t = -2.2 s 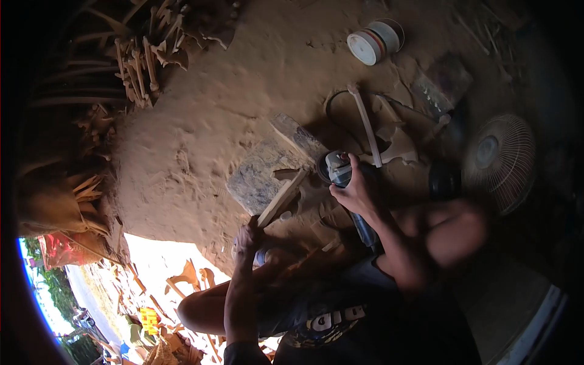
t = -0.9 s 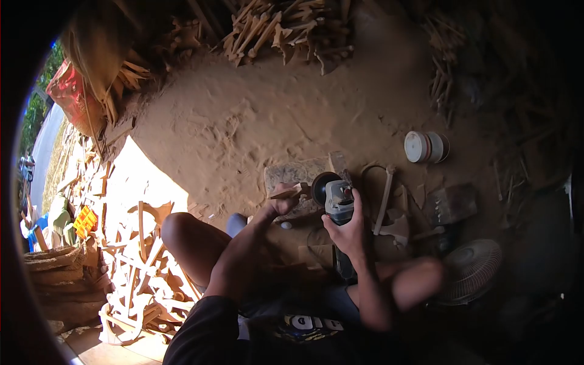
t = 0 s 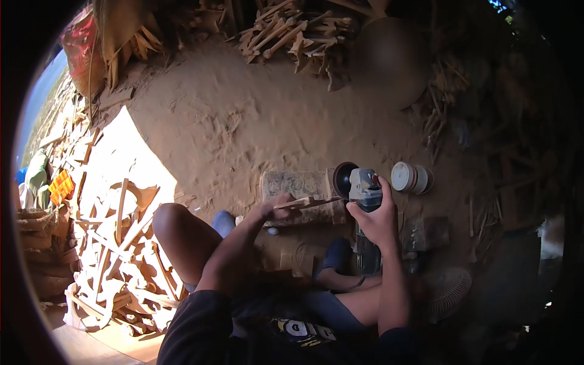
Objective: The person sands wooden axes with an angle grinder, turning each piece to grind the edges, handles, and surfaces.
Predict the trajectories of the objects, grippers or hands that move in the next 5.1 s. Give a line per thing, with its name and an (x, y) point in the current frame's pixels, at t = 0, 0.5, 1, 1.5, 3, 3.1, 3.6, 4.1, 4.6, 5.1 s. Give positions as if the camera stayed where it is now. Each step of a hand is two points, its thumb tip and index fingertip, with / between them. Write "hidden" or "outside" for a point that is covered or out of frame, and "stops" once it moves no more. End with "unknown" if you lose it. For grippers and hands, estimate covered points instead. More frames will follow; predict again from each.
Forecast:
angle grinder: (367, 214) (382, 225) (366, 234) (436, 251) (408, 237) (406, 235) (396, 224) (402, 218) (406, 217) (405, 225)
wooden axe with knobbed handle: (287, 206) (250, 175) (246, 176) (276, 162) hidden hidden hidden hidden hidden hidden
wooden axe with broad curved blade: hidden hidden hidden hidden (117, 337) (117, 337) (117, 337) (148, 309) (65, 264) (309, 194)
left hand: (296, 213)/(292, 211) (292, 178)/(292, 171) (289, 183)/(295, 181) (282, 188)/(283, 182) unknown
right hand: (353, 203)/(377, 176) (378, 214)/(392, 192) (353, 226)/(370, 196) (459, 232)/(449, 229) (426, 217)/(411, 210) (423, 213)/(407, 205) (419, 196)/(404, 190) (437, 197)/(425, 190) (440, 200)/(425, 193) (435, 203)/(427, 195)

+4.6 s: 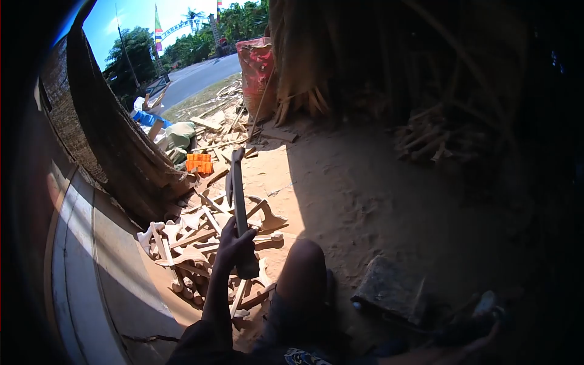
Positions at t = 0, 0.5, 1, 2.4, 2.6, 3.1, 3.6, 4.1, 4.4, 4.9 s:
angle grinder: (465, 328) (461, 333) (416, 317) (407, 319) (410, 318) (414, 317) (418, 317) (427, 318) (430, 317) (406, 310)
wooden axe with broad curved blade: (240, 210) (407, 268) (402, 286) (413, 289) (414, 290) (418, 291) (419, 292) (414, 294) (420, 284) (416, 283)
left hand: (254, 230)/(248, 223) (376, 277)/(377, 272) (365, 288)/(369, 284) (365, 286)/(372, 284) (364, 286)/(372, 284) (365, 285)/(373, 283) (364, 285)/(372, 283) (358, 294)/(362, 294) (369, 279)/(371, 279) (370, 277)/(372, 277)
right hand: (498, 321)/(490, 311) (492, 320)/(490, 313) (408, 311)/(435, 301) (404, 312)/(428, 304) (407, 312)/(430, 305) (412, 310)/(435, 303) (417, 311)/(439, 305) (425, 310)/(447, 306) (426, 314)/(451, 303) (401, 306)/(424, 296)

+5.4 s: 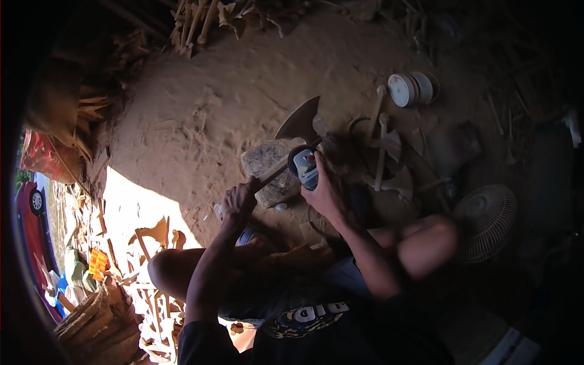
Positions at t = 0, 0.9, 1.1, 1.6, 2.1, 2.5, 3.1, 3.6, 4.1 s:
angle grinder: (314, 182) (317, 188) (319, 190) (327, 185) (333, 183) (334, 180) (342, 174) (347, 185) (380, 168)
left hand: (248, 191)/(252, 185) (250, 191)/(249, 190) (250, 191)/(249, 190) (249, 191)/(247, 190) (249, 193)/(247, 190) (249, 192)/(247, 191) (249, 193)/(247, 189) (249, 193)/(246, 191) (240, 180)/(239, 177)
right hand: (305, 184)/(319, 151) (303, 190)/(322, 157) (307, 192)/(326, 159) (316, 186)/(335, 156) (320, 184)/(342, 157) (323, 180)/(345, 151) (329, 168)/(352, 145) (336, 163)/(354, 147) (371, 148)/(398, 137)

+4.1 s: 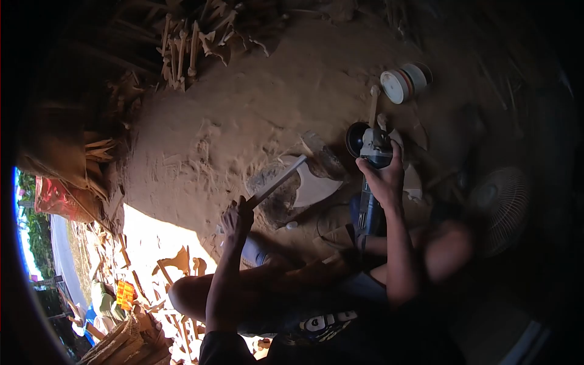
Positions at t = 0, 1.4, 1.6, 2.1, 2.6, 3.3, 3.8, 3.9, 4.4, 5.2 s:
angle grinder: (374, 178) (320, 212) (324, 207) (330, 200) (339, 191) (343, 191) (353, 182) (355, 181) (324, 223) (325, 222)
wooden axe with broad curved blade: (275, 185) (285, 208) (286, 207) (290, 204) (294, 200) (296, 199) (297, 200) (297, 202) (291, 210) (291, 210)
left hand: (246, 207)/(244, 204) (265, 228)/(264, 223) (266, 228)/(264, 225) (265, 227)/(264, 225) (266, 227)/(264, 222) (265, 228)/(264, 224) (271, 228)/(269, 226) (272, 228)/(272, 224) (272, 220)/(268, 217) (272, 221)/(270, 218)
right hand: (360, 160)/(389, 142) (312, 215)/(316, 182) (315, 209)/(321, 176) (322, 197)/(327, 165) (330, 188)/(339, 156) (331, 188)/(344, 158) (339, 178)/(356, 149) (341, 177)/(362, 146) (321, 225)/(324, 189) (319, 225)/(325, 192)

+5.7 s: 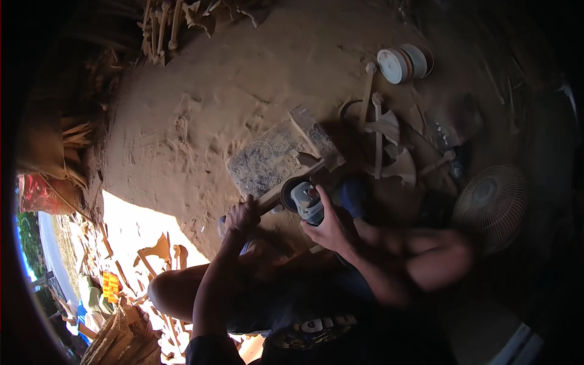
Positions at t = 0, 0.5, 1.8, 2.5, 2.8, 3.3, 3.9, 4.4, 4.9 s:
angle grinder: (318, 217) (315, 211) (338, 212) (341, 210) (356, 205) (353, 197) (373, 195) (349, 194) (344, 196)
wooden axe with broad curved blade: (278, 193) (280, 193) (283, 191) (283, 191) (283, 191) (283, 191) (269, 176) (271, 181) (274, 186)
right hand: (302, 223)/(319, 183) (307, 219)/(320, 183) (327, 216)/(345, 186) (330, 214)/(349, 183) (343, 204)/(367, 176) (344, 199)/(364, 170) (361, 183)/(386, 163) (333, 177)/(352, 151) (327, 178)/(344, 156)

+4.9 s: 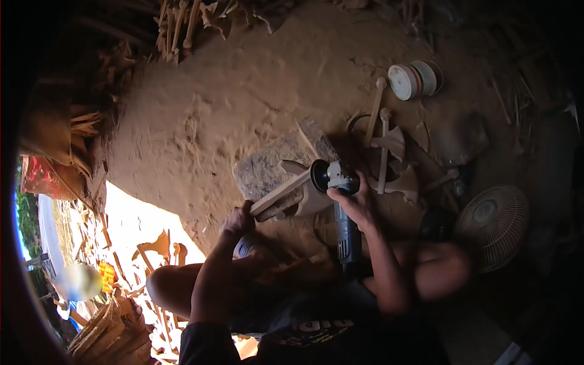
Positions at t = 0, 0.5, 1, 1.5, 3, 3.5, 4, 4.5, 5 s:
angle grinder: (346, 210) (355, 208) (453, 217) (376, 225) (356, 222) (376, 221) (355, 244) (337, 242) (346, 238)
wooden axe with broad curved blade: (278, 193) (279, 191) (244, 165) (239, 204) (230, 196) (197, 214) (186, 204) stops
left hand: (250, 214)/(252, 203) (247, 216)/(251, 204) (238, 202)/(233, 193) (261, 195)/(261, 176) (249, 176)/(241, 178) (194, 210)/(192, 189) (216, 190)/(219, 179) (232, 186)/(233, 180) (230, 185)/(231, 181)
right hand: (331, 191)/(349, 171) (341, 192)/(364, 170) (470, 183)/(474, 166) (357, 210)/(393, 155) (334, 213)/(368, 160) (368, 203)/(406, 157) (335, 236)/(362, 174) (310, 240)/(333, 174) (320, 233)/(354, 169)

